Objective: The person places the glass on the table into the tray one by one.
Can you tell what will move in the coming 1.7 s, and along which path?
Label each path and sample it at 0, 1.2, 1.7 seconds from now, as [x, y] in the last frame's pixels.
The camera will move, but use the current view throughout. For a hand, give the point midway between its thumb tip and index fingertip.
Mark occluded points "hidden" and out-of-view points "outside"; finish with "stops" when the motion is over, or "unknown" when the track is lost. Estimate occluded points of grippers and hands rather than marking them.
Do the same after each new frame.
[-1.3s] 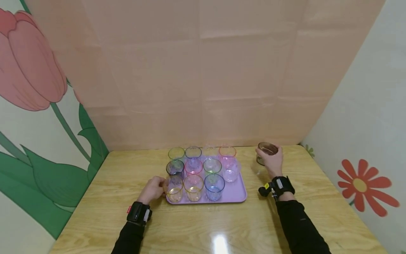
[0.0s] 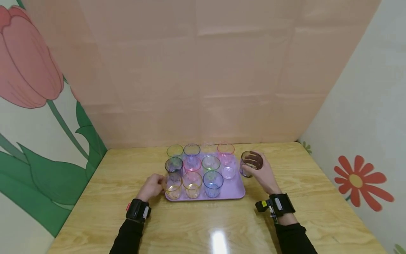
smoky gray glass: [251, 164] [238, 181] [235, 182]
right hand: [257, 158] [247, 181] [245, 183]

